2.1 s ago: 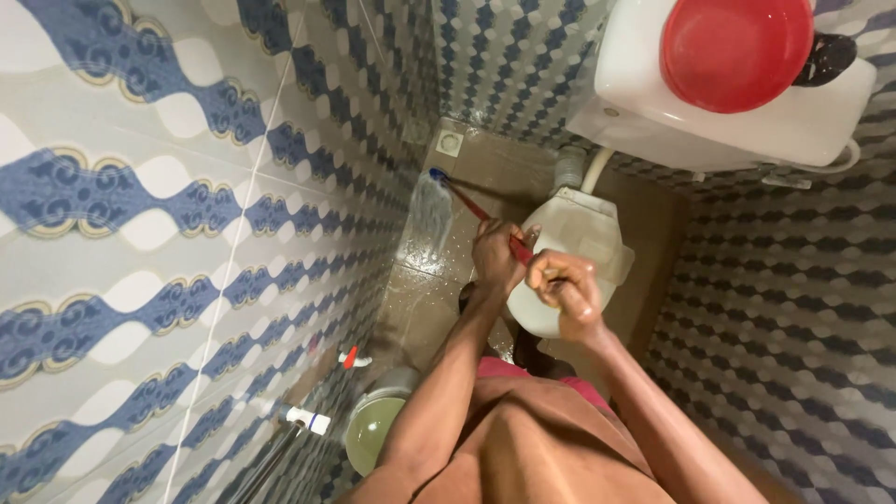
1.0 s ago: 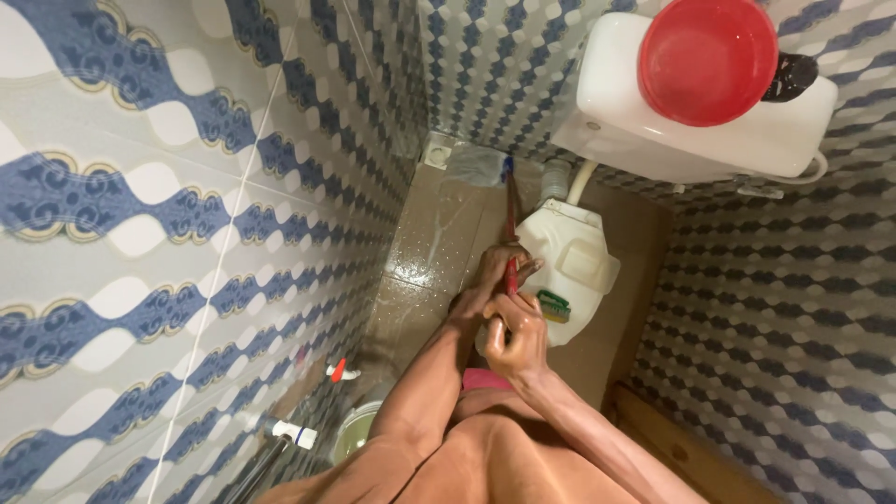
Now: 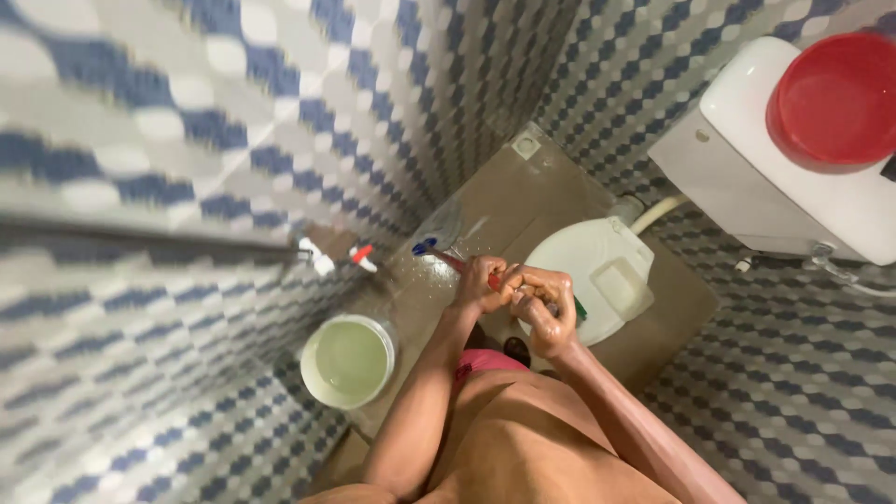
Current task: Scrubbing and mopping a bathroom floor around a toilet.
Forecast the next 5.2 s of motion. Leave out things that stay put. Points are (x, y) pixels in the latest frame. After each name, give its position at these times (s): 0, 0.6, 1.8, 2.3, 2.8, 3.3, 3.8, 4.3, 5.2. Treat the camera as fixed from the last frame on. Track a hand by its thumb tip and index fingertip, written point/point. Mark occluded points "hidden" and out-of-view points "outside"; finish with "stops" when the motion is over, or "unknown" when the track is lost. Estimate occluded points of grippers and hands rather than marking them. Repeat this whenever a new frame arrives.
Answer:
red-handled string mop: (454, 262) (455, 369) outside outside outside outside outside outside outside
left hand: (523, 272)/(491, 282) (511, 345)/(495, 363) (374, 487)/(384, 480) outside outside outside outside outside outside
right hand: (526, 301)/(510, 303) (497, 460)/(486, 458) outside outside (308, 256)/(319, 290) outside (110, 443)/(166, 399) outside outside

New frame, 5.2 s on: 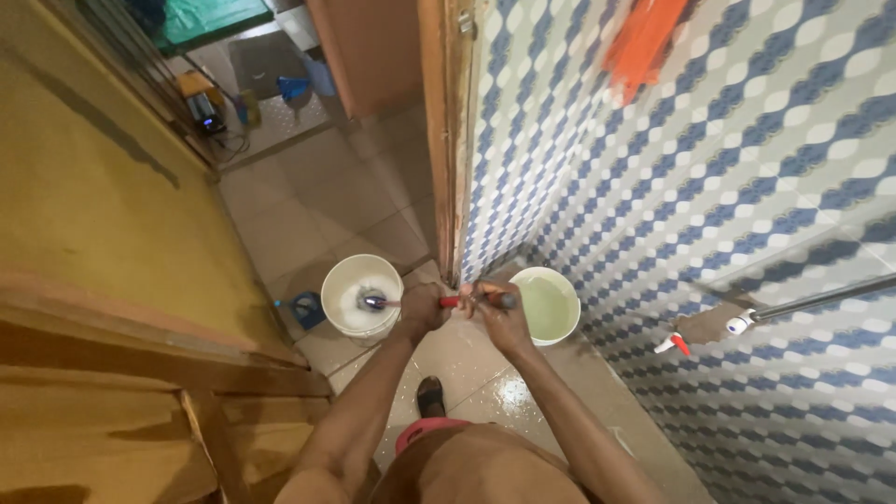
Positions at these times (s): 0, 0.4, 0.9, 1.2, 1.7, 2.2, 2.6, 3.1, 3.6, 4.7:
red-handled string mop: (447, 301) (430, 313) (415, 300) (410, 301) (434, 296) (460, 301) (438, 294) (397, 281) (416, 304) (539, 356)
white bucket of soapy water: (363, 295) (363, 295) (363, 295) (363, 295) (363, 295) (363, 295) (363, 295) (363, 295) (363, 295) (427, 291)
left hand: (447, 310)/(439, 303) (450, 299)/(441, 308) (436, 285)/(436, 292) (428, 301)/(420, 300) (446, 297)/(436, 299) (423, 350)/(414, 349) (394, 350)/(388, 363) (356, 346)/(362, 352) (323, 306)/(334, 308) (440, 295)/(434, 301)
right hand: (472, 290)/(472, 308) (459, 300)/(467, 333) (438, 292)/(438, 313) (420, 283)/(432, 305) (457, 273)/(469, 302) (524, 298)/(519, 284) (475, 298)/(472, 284) (398, 292)/(399, 286) (416, 316)/(421, 303) (439, 346)/(444, 331)

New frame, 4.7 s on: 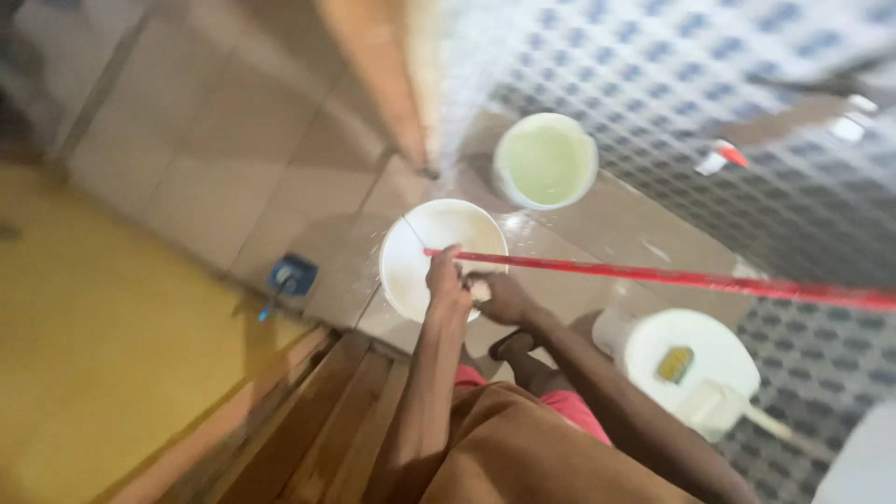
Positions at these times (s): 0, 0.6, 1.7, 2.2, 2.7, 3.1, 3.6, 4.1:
red-handled string mop: (602, 270) outside outside outside outside outside outside outside
white bucket of soapy water: (442, 260) (721, 331) (857, 433) (868, 431) (809, 419) (816, 428) (786, 406) (768, 399)
left hand: (456, 250)/(452, 260) (736, 316)/(726, 314) outside outside outside outside (813, 396)/(807, 396) (705, 346)/(695, 333)
right hand: (482, 305)/(477, 283) (709, 371)/(709, 361) (892, 479)/(891, 479) outside (883, 473)/(878, 484) (867, 479)/(864, 479) (856, 483)/(867, 470) (821, 492)/(851, 497)

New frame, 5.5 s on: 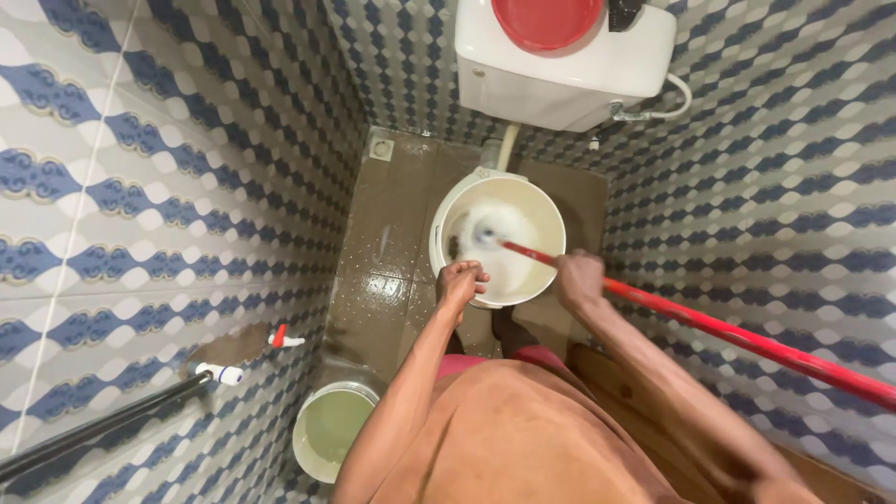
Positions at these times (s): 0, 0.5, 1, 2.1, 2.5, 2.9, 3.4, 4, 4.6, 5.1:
red-handled string mop: (637, 295) (537, 269) (608, 288) (634, 306) (646, 339) (631, 312) (598, 345) (523, 288) (543, 304) (542, 317)
left hand: (477, 267)/(480, 267) (437, 306)/(437, 301) (453, 299)/(454, 295) (489, 264)/(484, 263) (492, 229)/(494, 243) (473, 230)/(469, 235) (498, 246)/(494, 252) (479, 229)/(481, 242) (498, 210)/(500, 221) (522, 218)/(517, 231)
right hand: (564, 267)/(562, 266) (520, 256)/(521, 266) (543, 259)/(550, 261) (551, 278)/(560, 275) (568, 299)/(564, 291) (531, 279)/(532, 272) (513, 279)/(519, 276) (497, 263)/(500, 277) (520, 254)/(509, 271) (510, 281)/(519, 295)

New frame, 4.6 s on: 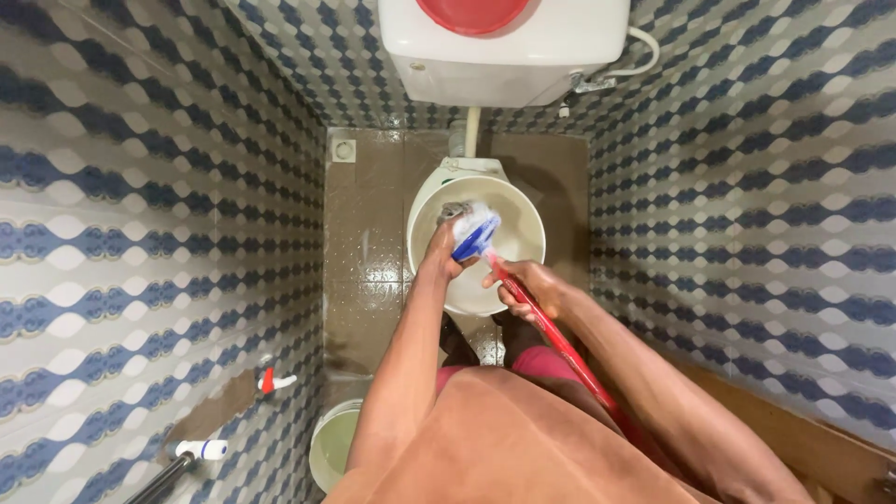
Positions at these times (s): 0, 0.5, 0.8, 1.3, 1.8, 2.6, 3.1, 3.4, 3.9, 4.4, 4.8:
red-handled string mop: (532, 308) (532, 323) (528, 334) (512, 323) (516, 329) (516, 318) (523, 328) (532, 333) (535, 329) (520, 322) (511, 315)
left hand: (469, 212)/(475, 221) (496, 218)/(493, 231) (487, 246)/(487, 247) (475, 253)/(491, 239) (494, 265)/(499, 268) (464, 249)/(503, 244) (497, 264)/(508, 264) (510, 267)/(515, 276) (503, 264)/(508, 274) (475, 233)/(502, 252) (450, 227)/(488, 228)
right hand: (498, 263)/(489, 283) (492, 292)/(504, 304) (491, 305)/(501, 315) (496, 215)/(455, 229) (459, 224)/(455, 228) (499, 189)/(446, 208) (474, 233)/(468, 235) (459, 249)/(456, 239) (466, 246)/(477, 237) (461, 238)/(459, 201) (441, 224)/(437, 239)

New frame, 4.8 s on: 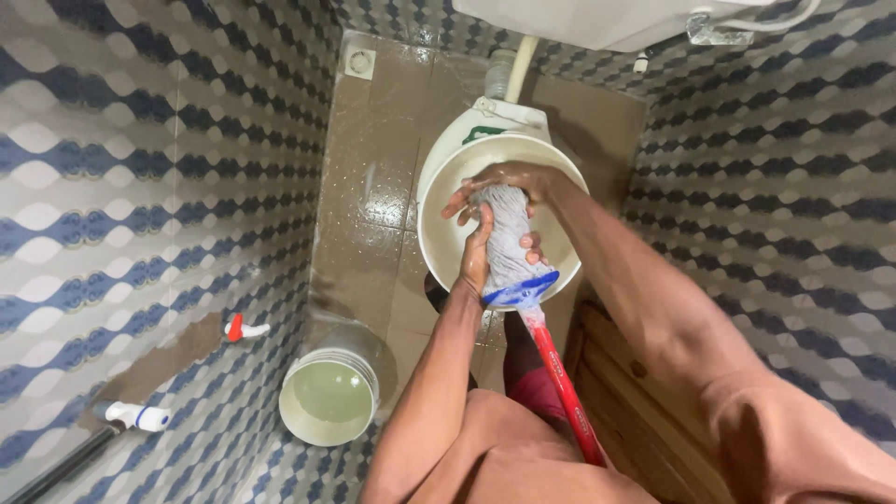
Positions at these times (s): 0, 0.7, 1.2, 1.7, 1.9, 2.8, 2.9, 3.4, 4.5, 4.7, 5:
red-handled string mop: (536, 329) (523, 325) (519, 325) (520, 331) (519, 332) (506, 343) (502, 327) (475, 396) (463, 492) (434, 494) outside
left hand: (482, 205)/(532, 215) (506, 226)/(527, 234) (534, 255)/(518, 251) (539, 262)/(517, 253) (539, 263)/(516, 253) (444, 219)/(462, 210) (431, 221)/(433, 202) (372, 306)/(362, 290) (438, 465)/(421, 437) (441, 464)/(406, 437) (425, 416)/(413, 424)
right hand: (470, 196)/(459, 210) (499, 155)/(489, 165) (479, 172)/(491, 193) (502, 174)/(513, 186) (504, 172)/(514, 189) (508, 328)/(484, 358) (502, 343)/(501, 364) (448, 380)/(458, 387) (454, 490)/(466, 499) outside outside

